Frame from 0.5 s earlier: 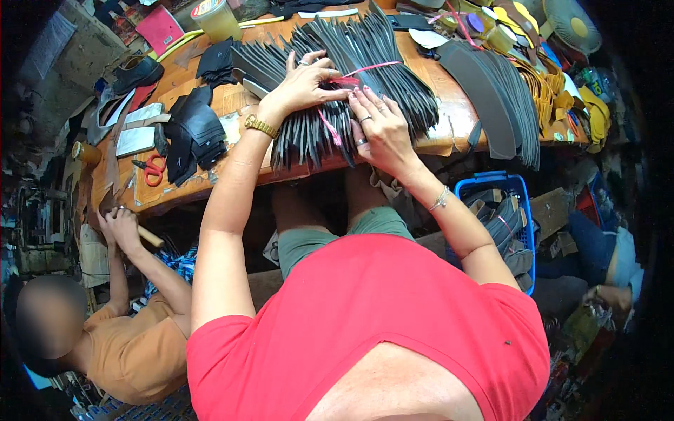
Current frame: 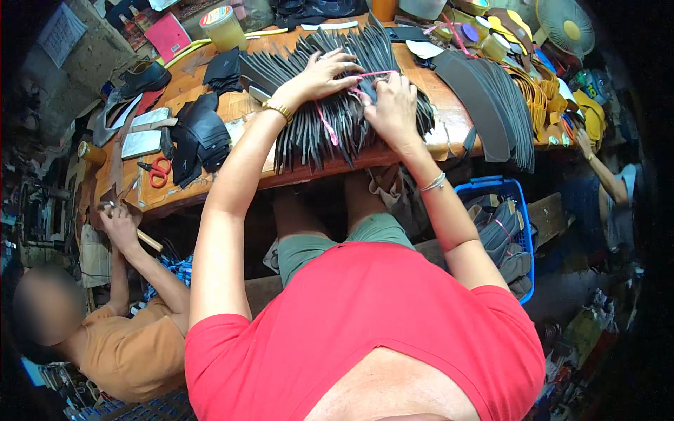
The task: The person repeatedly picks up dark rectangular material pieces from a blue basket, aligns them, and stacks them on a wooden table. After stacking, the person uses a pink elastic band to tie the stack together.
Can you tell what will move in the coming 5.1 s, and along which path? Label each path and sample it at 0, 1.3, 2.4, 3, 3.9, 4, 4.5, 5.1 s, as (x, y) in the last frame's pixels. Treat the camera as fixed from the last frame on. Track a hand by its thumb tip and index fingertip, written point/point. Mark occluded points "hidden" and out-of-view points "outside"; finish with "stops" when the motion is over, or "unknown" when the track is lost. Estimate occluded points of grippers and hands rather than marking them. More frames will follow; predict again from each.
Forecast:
left hand: (357, 84)/(361, 72) (345, 58)/(335, 33) (338, 71)/(320, 35) (347, 115)/(349, 75) (339, 128)/(352, 103) (336, 132)/(345, 108) (331, 136)/(336, 123) (335, 137)/(340, 122)
right hand: (365, 95)/(378, 90) (374, 72)/(371, 59) (361, 39)/(356, 9) (372, 91)/(374, 85) (356, 131)/(364, 112) (357, 128)/(364, 110) (367, 118)/(370, 102) (353, 135)/(358, 125)

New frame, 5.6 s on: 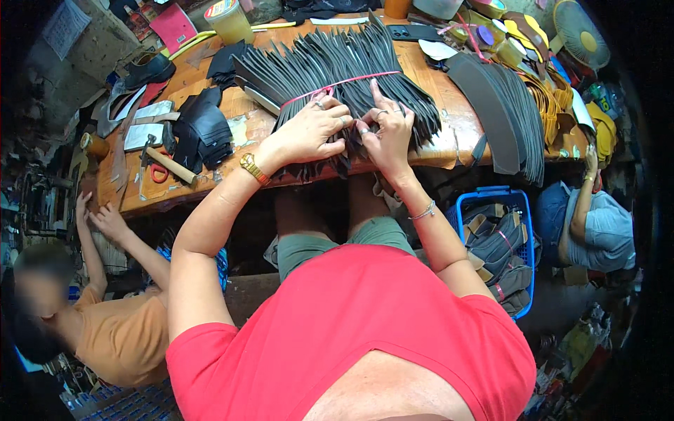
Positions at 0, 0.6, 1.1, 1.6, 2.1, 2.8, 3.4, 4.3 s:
left hand: (341, 145)/(349, 124) (341, 127)/(351, 115) (332, 71)/(333, 47) (333, 65)/(336, 42) (338, 83)/(337, 55) (285, 102)/(272, 111) (285, 116)/(271, 107) (287, 114)/(283, 120)
right hand: (362, 125)/(366, 126) (358, 130)/(369, 128) (325, 109)/(341, 67) (334, 66)/(340, 37) (343, 71)/(340, 44) (395, 73)/(394, 74) (401, 93)/(409, 74) (412, 98)/(402, 111)

